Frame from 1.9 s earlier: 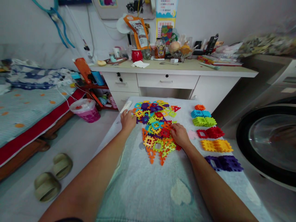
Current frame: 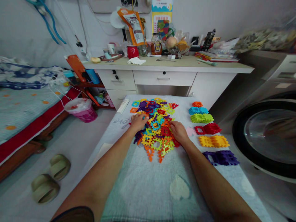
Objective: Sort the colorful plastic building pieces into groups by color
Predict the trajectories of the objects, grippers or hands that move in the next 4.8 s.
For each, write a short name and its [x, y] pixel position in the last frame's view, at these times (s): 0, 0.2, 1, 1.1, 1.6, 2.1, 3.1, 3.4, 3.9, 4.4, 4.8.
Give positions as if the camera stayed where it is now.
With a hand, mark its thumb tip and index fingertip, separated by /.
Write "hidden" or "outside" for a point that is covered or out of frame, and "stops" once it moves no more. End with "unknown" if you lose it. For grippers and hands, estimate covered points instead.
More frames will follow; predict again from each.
red square piece: hidden hidden [166, 132] [166, 131] [167, 130] [193, 119] [201, 129] stops
left hand: [147, 118]/[147, 118] [148, 119]/[146, 115] [168, 156]/[165, 138] [167, 154]/[165, 139] [165, 153]/[160, 134] [146, 135]/[143, 128] stops
right hand: [171, 125]/[168, 124] [171, 123]/[168, 125] [168, 128]/[166, 123] [170, 126]/[167, 123] [166, 135]/[165, 128] [194, 124]/[189, 116] [201, 132]/[199, 127] [201, 131]/[197, 126] [180, 141]/[174, 135] [177, 138]/[175, 136] [179, 133]/[177, 134]

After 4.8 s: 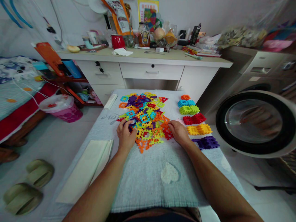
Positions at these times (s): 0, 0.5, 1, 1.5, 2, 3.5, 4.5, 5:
left hand: [134, 129]/[133, 123] [135, 129]/[133, 123] [135, 129]/[133, 123] [133, 128]/[132, 122] [136, 128]/[133, 121] [133, 127]/[134, 122] [151, 144]/[145, 126] [150, 143]/[150, 129]
right hand: [169, 125]/[167, 125] [171, 126]/[167, 121] [172, 129]/[167, 123] [170, 130]/[165, 127] [164, 132]/[162, 126] [165, 127]/[166, 126] stops

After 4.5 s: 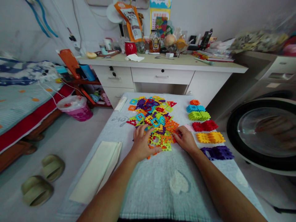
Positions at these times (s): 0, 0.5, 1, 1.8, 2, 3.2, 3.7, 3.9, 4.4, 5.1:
orange triangle piece: hidden hidden [172, 126] [172, 126] [174, 128] [189, 96] [186, 100] stops
left hand: [160, 149]/[154, 130] [159, 148]/[159, 133] [156, 142]/[157, 133] [149, 131]/[146, 126] [153, 130]/[147, 125] [138, 120]/[138, 119] stops
right hand: [174, 134]/[175, 134] [175, 134]/[174, 132] [176, 133]/[175, 132] [177, 132]/[176, 130] [176, 132]/[175, 127] [189, 100]/[190, 97] [186, 101]/[188, 100] [186, 103]/[187, 100] [186, 103]/[186, 101] [177, 106]/[173, 104]

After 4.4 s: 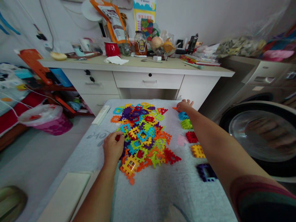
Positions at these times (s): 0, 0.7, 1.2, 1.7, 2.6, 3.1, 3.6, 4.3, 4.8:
red-orange triangle piece: [162, 111] [162, 111] [161, 112] [160, 111] [166, 114] [173, 104] hidden hidden hidden
right hand: [177, 109]/[177, 107] [168, 114]/[164, 112] [163, 116]/[162, 112] [163, 112]/[159, 108] [169, 113]/[167, 111] [173, 107]/[174, 105] [179, 108]/[180, 105] [175, 103]/[174, 101] [164, 149]/[159, 148]

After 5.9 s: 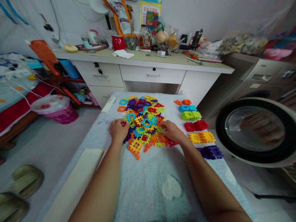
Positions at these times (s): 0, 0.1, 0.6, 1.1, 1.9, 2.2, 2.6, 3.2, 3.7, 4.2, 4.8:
lime green triangle piece: [160, 130] [159, 130] [160, 130] [177, 117] [194, 113] stops
orange triangle piece: hidden hidden hidden hidden [168, 126] [168, 126] [168, 126] [168, 126] [168, 126] [169, 125] [172, 117]
right hand: [161, 132]/[160, 128] [161, 132]/[160, 129] [163, 133]/[160, 129] [179, 121]/[177, 116] [198, 115]/[197, 112] [197, 107]/[196, 104] [167, 131]/[165, 132] [168, 133]/[165, 134] [170, 142]/[171, 139] [171, 127]/[170, 126] [173, 121]/[172, 119]

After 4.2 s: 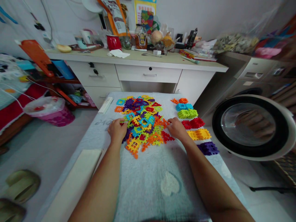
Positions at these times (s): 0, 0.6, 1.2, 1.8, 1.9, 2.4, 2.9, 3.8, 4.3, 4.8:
orange triangle piece: [166, 123] [169, 115] [168, 117] [176, 99] stops
orange triangle piece: hidden hidden hidden [158, 117] [158, 117] [158, 117] [159, 120] [164, 123] [164, 118] [179, 97]
right hand: [168, 126]/[167, 125] [171, 119]/[169, 117] [172, 119]/[172, 118] [179, 100]/[181, 99] [179, 100]/[180, 99] [177, 98]/[179, 96] [161, 125]/[160, 123] [168, 126]/[166, 122] [168, 120]/[167, 119] [181, 99]/[182, 97]

